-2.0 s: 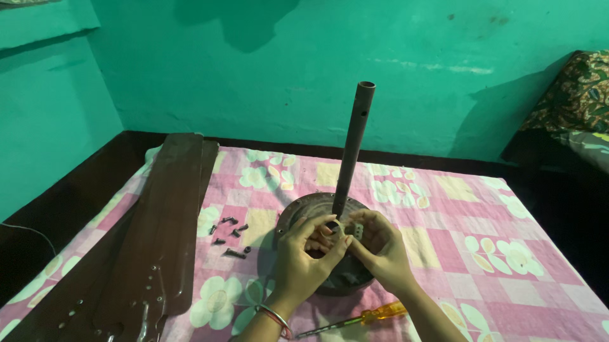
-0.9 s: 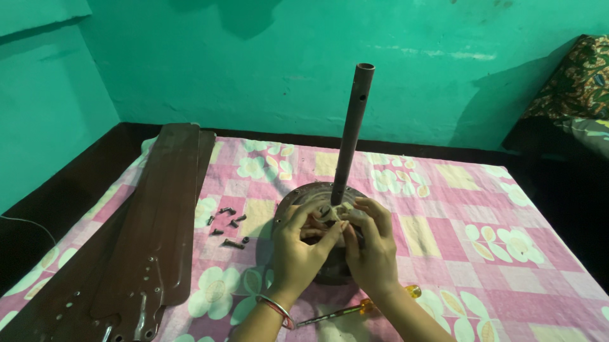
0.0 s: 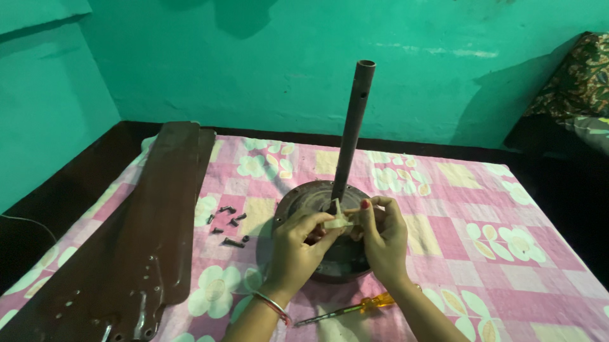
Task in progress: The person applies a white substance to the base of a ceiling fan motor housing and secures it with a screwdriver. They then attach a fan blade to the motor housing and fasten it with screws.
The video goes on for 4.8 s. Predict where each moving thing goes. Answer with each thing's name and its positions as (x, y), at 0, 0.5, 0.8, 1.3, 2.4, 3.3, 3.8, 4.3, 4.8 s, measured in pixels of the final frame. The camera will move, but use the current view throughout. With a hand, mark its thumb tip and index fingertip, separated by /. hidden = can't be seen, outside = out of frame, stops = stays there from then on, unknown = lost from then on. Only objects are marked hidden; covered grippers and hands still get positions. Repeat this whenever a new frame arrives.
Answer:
off-white plastic clamp with terminal block: (339, 219) (334, 216) (334, 211) (332, 206) (330, 207) (329, 202) (330, 202) (333, 201) (336, 204)
left hand: (341, 229)/(333, 217) (334, 223)/(330, 208) (333, 217)/(325, 204) (329, 213)/(321, 199) (328, 214)/(323, 201) (329, 209)/(322, 196) stops
right hand: (365, 204)/(364, 204) (363, 209)/(361, 204) (356, 217)/(358, 209) (344, 226)/(340, 216) (342, 217)/(350, 200) (342, 216)/(348, 194) (341, 214)/(348, 192) (352, 214)/(352, 189) (379, 312)/(373, 298)

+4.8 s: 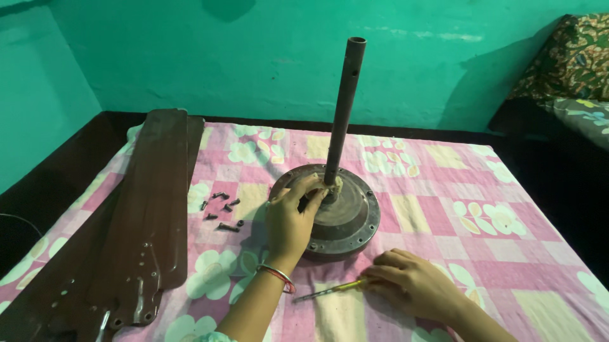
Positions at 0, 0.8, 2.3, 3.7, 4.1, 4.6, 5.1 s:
yellow-handled screwdriver: (358, 283) (360, 250) (369, 252) stops
right hand: (373, 290)/(367, 277) (370, 278)/(369, 260) (383, 282)/(383, 257) (382, 276)/(386, 255) (382, 274)/(385, 255) (376, 275)/(383, 247) (382, 275)/(384, 253)

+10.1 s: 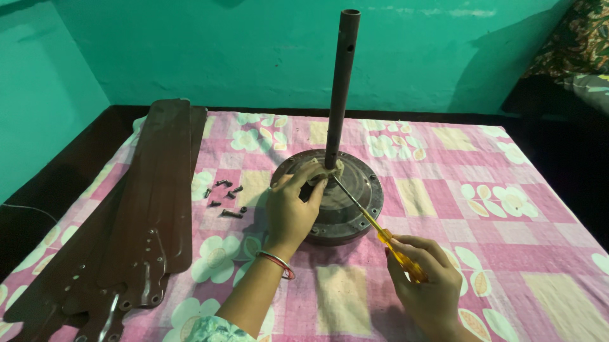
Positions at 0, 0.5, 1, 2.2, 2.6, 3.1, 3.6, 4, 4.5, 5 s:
right hand: (390, 254)/(394, 240) (390, 255)/(393, 241) (383, 266)/(383, 243) (391, 253)/(397, 237) stops

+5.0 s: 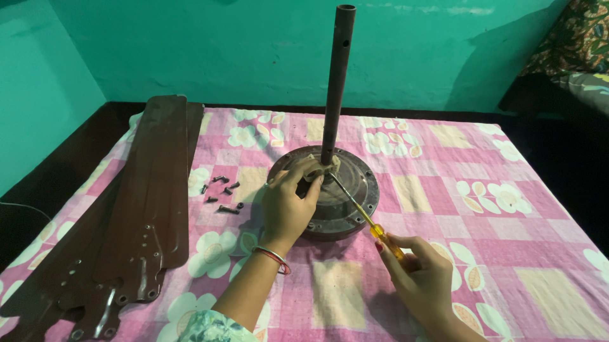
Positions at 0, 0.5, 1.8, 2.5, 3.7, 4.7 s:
right hand: (384, 250)/(388, 239) (381, 250)/(388, 238) (384, 246)/(387, 231) (381, 249)/(391, 233) (380, 248)/(390, 233) (393, 248)/(385, 225)

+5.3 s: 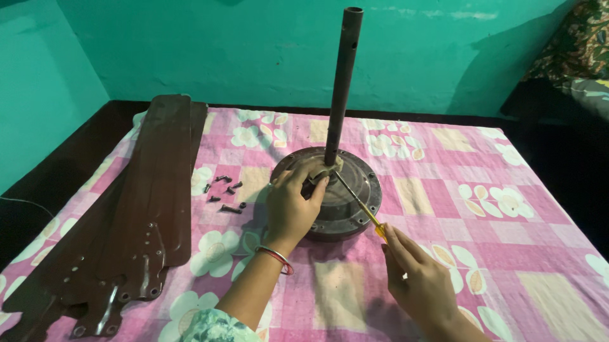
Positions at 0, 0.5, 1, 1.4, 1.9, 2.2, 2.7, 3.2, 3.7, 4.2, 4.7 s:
left hand: (326, 179)/(321, 165) (328, 184)/(323, 160) (327, 181)/(323, 161) (327, 182)/(323, 160) (328, 180)/(324, 160) (326, 181)/(322, 159) (327, 182)/(323, 162) (328, 185)/(322, 160) (329, 181)/(325, 158) (332, 175)/(331, 155) (327, 178)/(329, 152)

